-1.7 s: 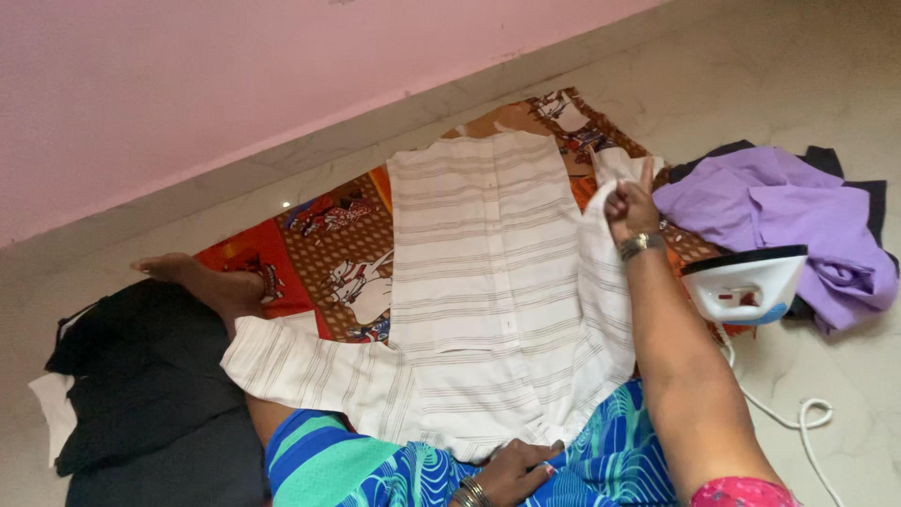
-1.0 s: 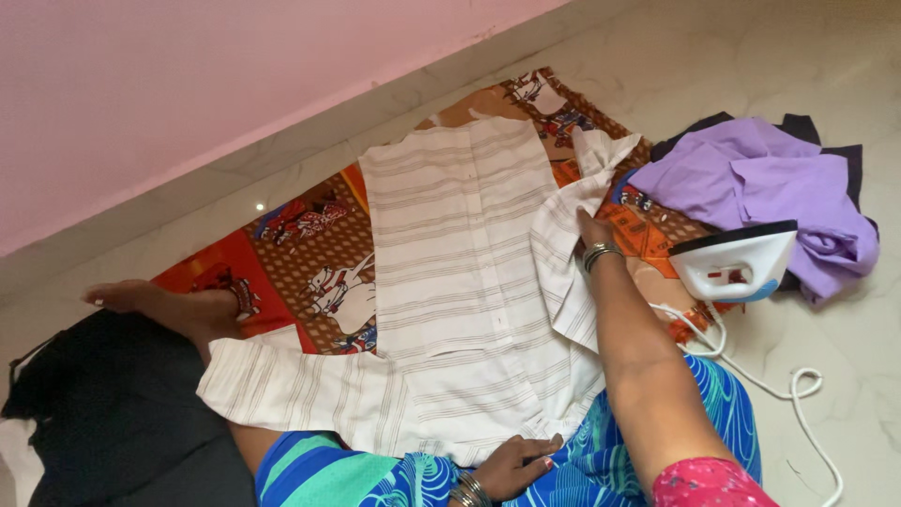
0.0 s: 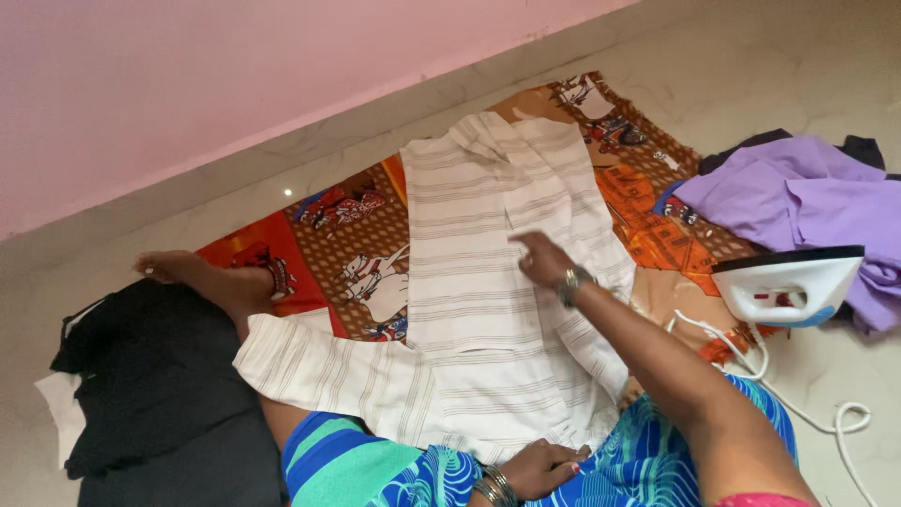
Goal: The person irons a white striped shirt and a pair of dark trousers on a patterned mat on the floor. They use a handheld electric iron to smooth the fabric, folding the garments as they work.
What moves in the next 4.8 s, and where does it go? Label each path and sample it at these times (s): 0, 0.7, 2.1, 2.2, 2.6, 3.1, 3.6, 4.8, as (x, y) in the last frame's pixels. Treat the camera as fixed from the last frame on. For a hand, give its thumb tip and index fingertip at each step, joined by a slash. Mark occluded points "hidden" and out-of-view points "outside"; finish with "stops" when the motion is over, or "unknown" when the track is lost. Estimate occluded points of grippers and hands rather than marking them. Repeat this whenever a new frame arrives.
white striped shirt: (496, 289) (513, 292) (517, 278) (515, 281) (525, 283) (529, 307) (516, 292) (475, 295)
left hand: (575, 467)/(584, 455) (288, 362)/(240, 361) (505, 438)/(487, 426) (517, 446)/(497, 434) (509, 410)/(496, 391) (532, 482)/(535, 470) (531, 493)/(527, 462) (540, 497)/(541, 468)
right hand: (522, 263)/(512, 239) outside/(524, 487) (541, 478)/(537, 459) (556, 470)/(543, 453) (584, 448)/(570, 434) outside (598, 301)/(620, 296) (558, 344)/(562, 309)

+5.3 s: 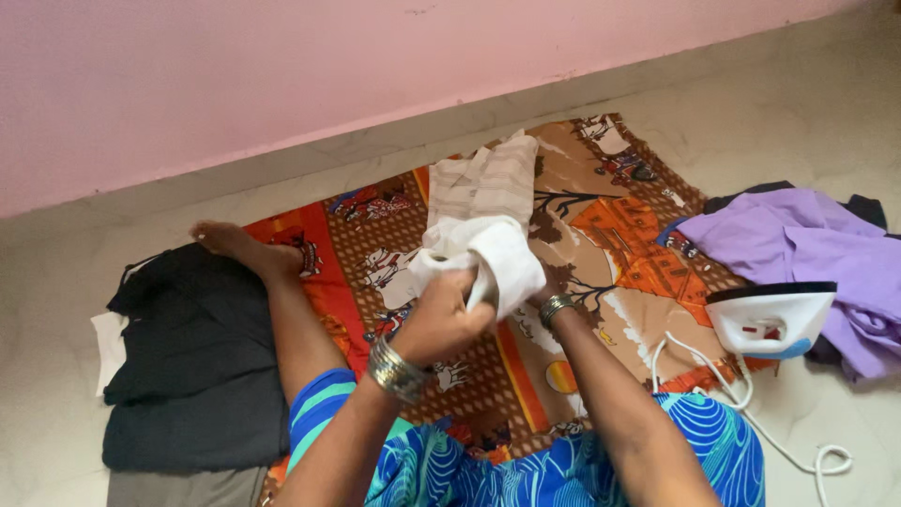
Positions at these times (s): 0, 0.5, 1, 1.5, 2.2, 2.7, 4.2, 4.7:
white striped shirt: (481, 225) (478, 215) (475, 210) (457, 264) outside (797, 312) stops
dark trousers with white waistband lining: (194, 359) (194, 359) (194, 359) (194, 359) (194, 359) (194, 359) (112, 366) (416, 419)
left hand: (484, 310)/(483, 302) (437, 293)/(418, 274) (417, 369)/(393, 347) (408, 371)/(387, 347) (404, 372)/(387, 348) (297, 378)/(269, 365) (309, 391)/(302, 318) (314, 390)/(301, 363)
right hand: (508, 270)/(508, 253) (510, 279)/(539, 260) (493, 270)/(490, 265) (508, 174)/(513, 172) outside outside (551, 384)/(545, 376) (526, 364)/(512, 354)

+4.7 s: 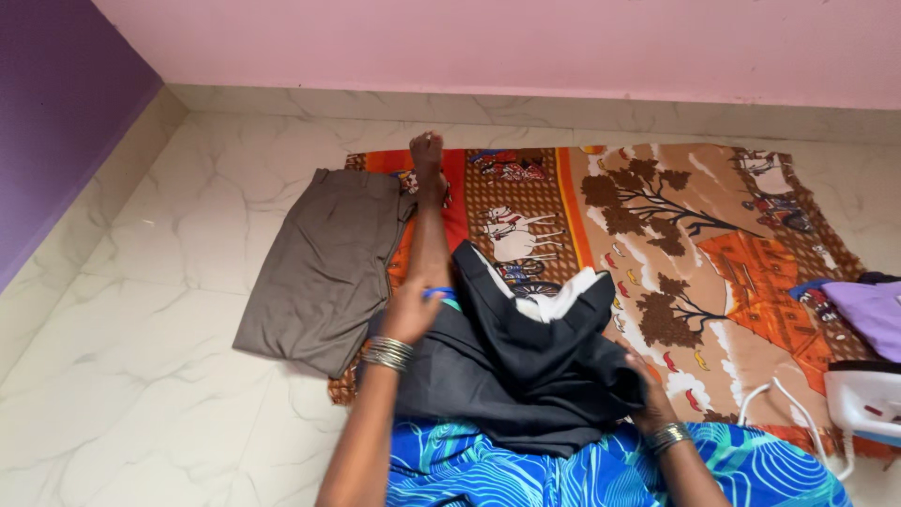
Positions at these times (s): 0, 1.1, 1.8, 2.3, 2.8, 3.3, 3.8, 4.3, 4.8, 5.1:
dark trousers with white waistband lining: (514, 359) (512, 348) (526, 376) (573, 356) (533, 354) (538, 356) (538, 352) (536, 354) (539, 357) (536, 349)
left hand: (442, 297)/(436, 272) (599, 440)/(599, 435) (525, 339)/(530, 323) (459, 290)/(465, 286) (478, 338)/(486, 336) (472, 328)/(477, 327) (609, 362)/(631, 337) (580, 345)/(577, 342) (575, 343)/(572, 339) (573, 371)/(567, 365)
right hand: (629, 355)/(612, 343) (652, 355)/(647, 343) (632, 376)/(673, 347) (759, 370)/(812, 363) (605, 375)/(623, 354) (604, 374)/(612, 370) (614, 375)/(620, 371) (616, 374)/(623, 372) (629, 380)/(634, 383) (605, 361)/(594, 346)

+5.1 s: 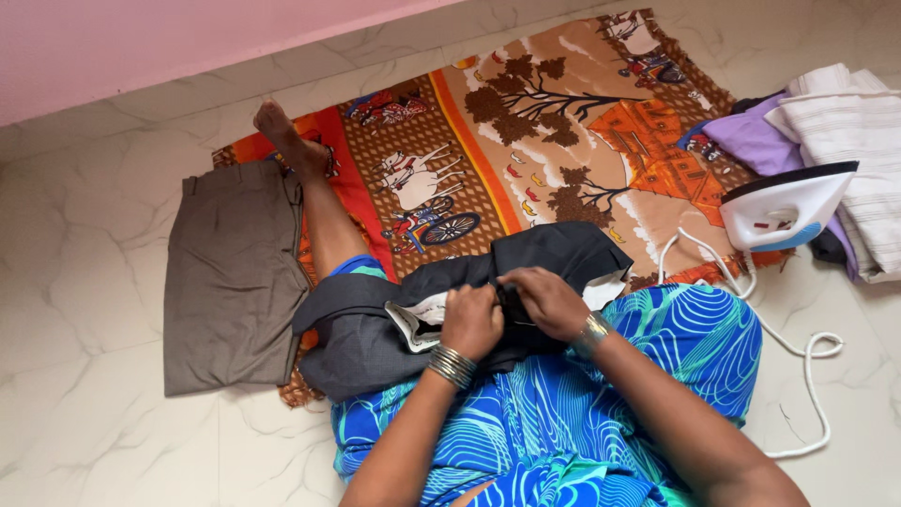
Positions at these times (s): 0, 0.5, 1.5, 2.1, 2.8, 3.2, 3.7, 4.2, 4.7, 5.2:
dark trousers with white waistband lining: (458, 303) (455, 304) (457, 301) (458, 301) (460, 311) (459, 309) (393, 260) (125, 219) (394, 224) (423, 221)
left hand: (500, 309)/(492, 306) (497, 337)/(489, 334) (503, 335)/(496, 335) (439, 288)/(438, 296) (444, 357)/(426, 291) (423, 316)/(421, 309) (207, 207)/(211, 183) outside (394, 306)/(394, 263) (498, 303)/(502, 286)
right hand: (520, 291)/(507, 281) (510, 327)/(510, 320) (512, 289)/(518, 286) (545, 322)/(557, 321) (585, 338)/(586, 309) (589, 315)/(585, 303) (569, 84)/(565, 91) outside (531, 9)/(539, 12) (522, 103)/(522, 81)

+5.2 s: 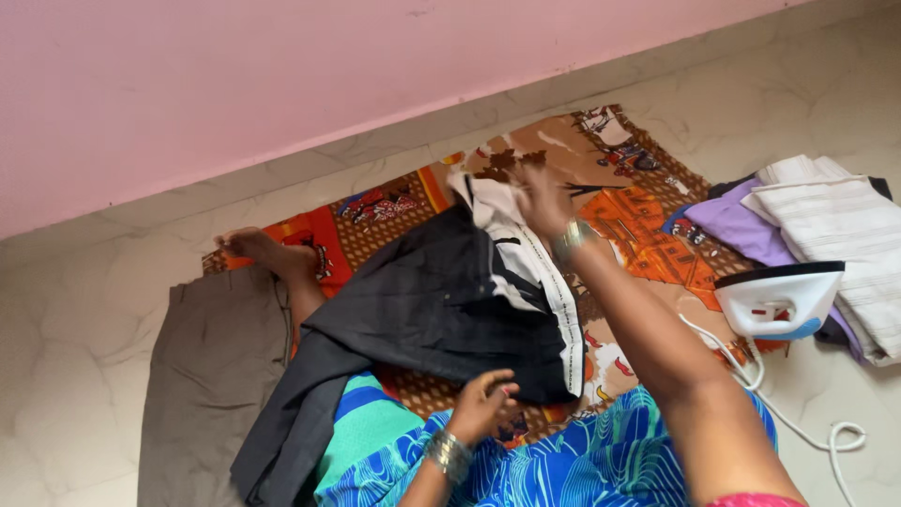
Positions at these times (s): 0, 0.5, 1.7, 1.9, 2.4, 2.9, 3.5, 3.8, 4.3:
dark trousers with white waistband lining: (422, 310) (421, 318) (417, 331) (424, 329) (436, 269) (424, 236) (434, 261) (434, 274) (415, 277)
left hand: (504, 392)/(507, 371) (493, 467)/(496, 438) (387, 345)/(396, 349) (377, 320)/(388, 319) (152, 292)/(149, 274) (170, 206)/(163, 192) (282, 309)/(283, 308) (373, 323)/(370, 311) (409, 369)/(406, 351)
right hand: (518, 192)/(516, 171) (536, 357)/(548, 324) (531, 449)/(544, 425) (529, 424)/(548, 419) (776, 150)/(749, 173) outside (613, 341)/(597, 322) (580, 358)/(591, 352) (569, 365)/(544, 340)

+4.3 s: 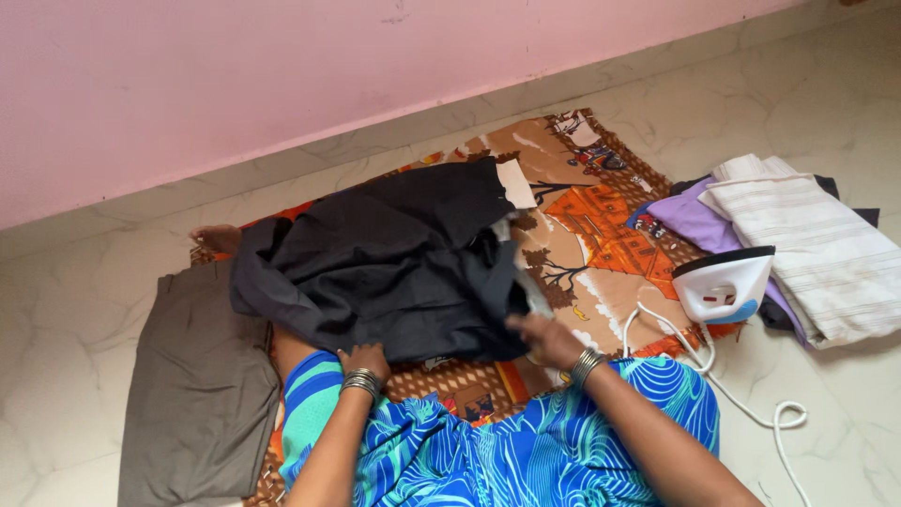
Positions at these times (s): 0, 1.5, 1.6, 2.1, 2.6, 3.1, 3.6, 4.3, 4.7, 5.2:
left hand: (384, 357)/(381, 340) (492, 282)/(486, 266) (496, 280)/(493, 262) (512, 258)/(504, 252) (487, 231)/(483, 234) (457, 376)/(459, 371) (480, 297)/(475, 287) (413, 201)/(387, 183) (432, 245)/(420, 227) (442, 257)/(423, 235)
right hand: (534, 348)/(511, 325) (499, 340)/(498, 313) (499, 344)/(499, 316) (500, 351)/(498, 322) (504, 308)/(512, 304) (528, 300)/(558, 269) (524, 308)/(537, 283) (522, 318)/(529, 287) (522, 325)/(531, 290) (522, 326)/(528, 295)

